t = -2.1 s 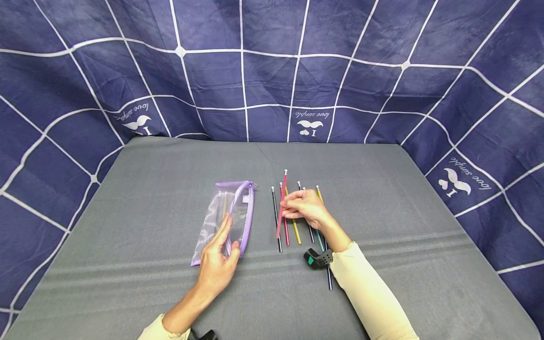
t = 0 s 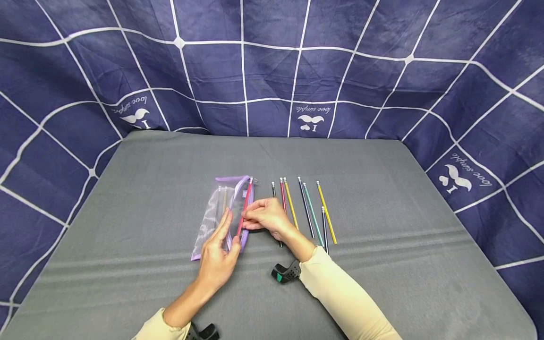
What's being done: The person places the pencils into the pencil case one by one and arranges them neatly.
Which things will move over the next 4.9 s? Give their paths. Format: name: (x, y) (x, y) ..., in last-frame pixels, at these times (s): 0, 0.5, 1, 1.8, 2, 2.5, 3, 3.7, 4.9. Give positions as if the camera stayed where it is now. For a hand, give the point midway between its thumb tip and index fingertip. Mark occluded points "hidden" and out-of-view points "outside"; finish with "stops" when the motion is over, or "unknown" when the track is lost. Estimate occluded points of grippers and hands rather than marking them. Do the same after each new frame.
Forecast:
right hand: (238, 217) (233, 216) (234, 214) (256, 204) (263, 201) (282, 194) (301, 184) (318, 181) (320, 200)

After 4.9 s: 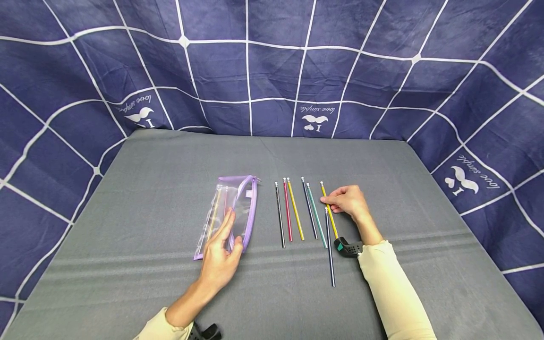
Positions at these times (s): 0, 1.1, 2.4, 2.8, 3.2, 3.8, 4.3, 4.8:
yellow pencil: (330, 212) (338, 204) (313, 202) (300, 198) (283, 198) (257, 204) (244, 208) hidden
right hand: (324, 201) (335, 192) (313, 189) (302, 186) (286, 186) (259, 192) (241, 202) (243, 202)

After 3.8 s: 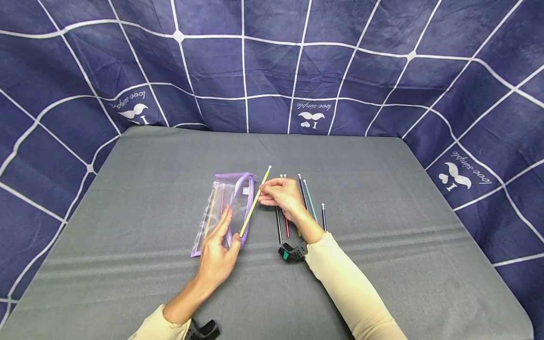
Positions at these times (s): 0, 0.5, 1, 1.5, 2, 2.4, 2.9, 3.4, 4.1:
yellow pencil: (255, 201) (242, 205) hidden hidden hidden hidden hidden hidden hidden
dark blue pencil: (325, 225) (325, 225) (325, 225) (325, 225) (325, 225) (325, 225) (325, 225) (325, 225) (328, 238)
right hand: (256, 189) (238, 200) (240, 199) (255, 200) (269, 202) (282, 203) (302, 202) (320, 211) (323, 219)

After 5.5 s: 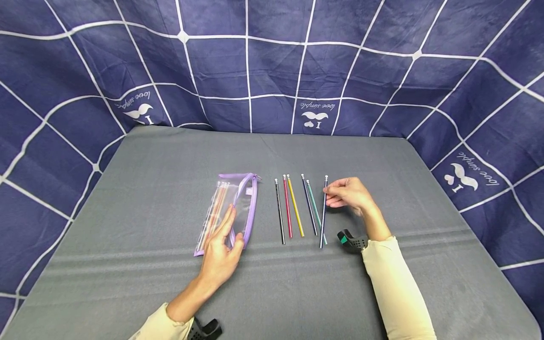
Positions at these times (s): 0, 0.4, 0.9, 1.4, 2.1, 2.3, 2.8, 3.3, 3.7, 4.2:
dark blue pencil: (324, 212) (313, 207) (298, 198) (280, 196) (255, 203) (248, 206) hidden hidden hidden hidden
right hand: (323, 193) (315, 188) (303, 180) (285, 179) (258, 188) (249, 193) (241, 200) (248, 198) (252, 198) (262, 198)

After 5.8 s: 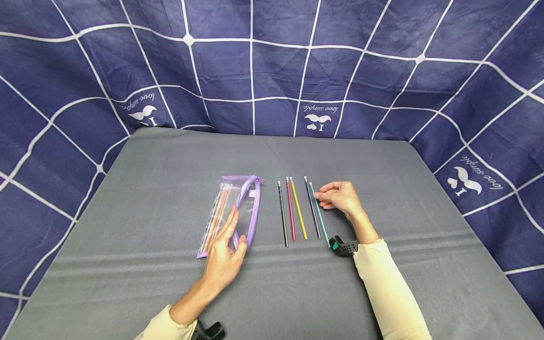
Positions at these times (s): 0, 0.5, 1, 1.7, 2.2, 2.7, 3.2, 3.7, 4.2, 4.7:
teal pencil: (320, 214) (319, 215) (323, 217) (323, 215) (323, 208) (316, 203) (303, 200) (290, 196) (274, 197) (257, 204)
right hand: (315, 195) (315, 205) (317, 208) (320, 205) (322, 198) (319, 193) (308, 191) (295, 188) (278, 189) (257, 199)

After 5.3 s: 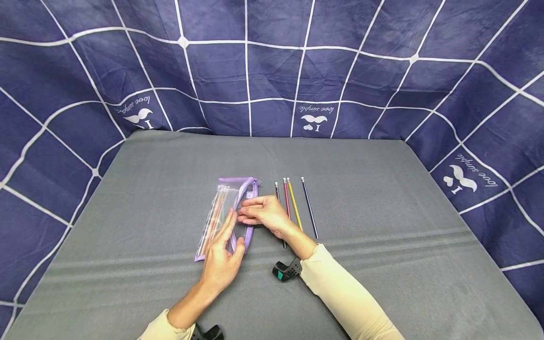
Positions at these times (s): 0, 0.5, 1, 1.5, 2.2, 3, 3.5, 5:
teal pencil: (236, 211) (221, 216) stops
right hand: (236, 210) (239, 208) (244, 206) (255, 203) (281, 193) (306, 194) (304, 201) (302, 194)

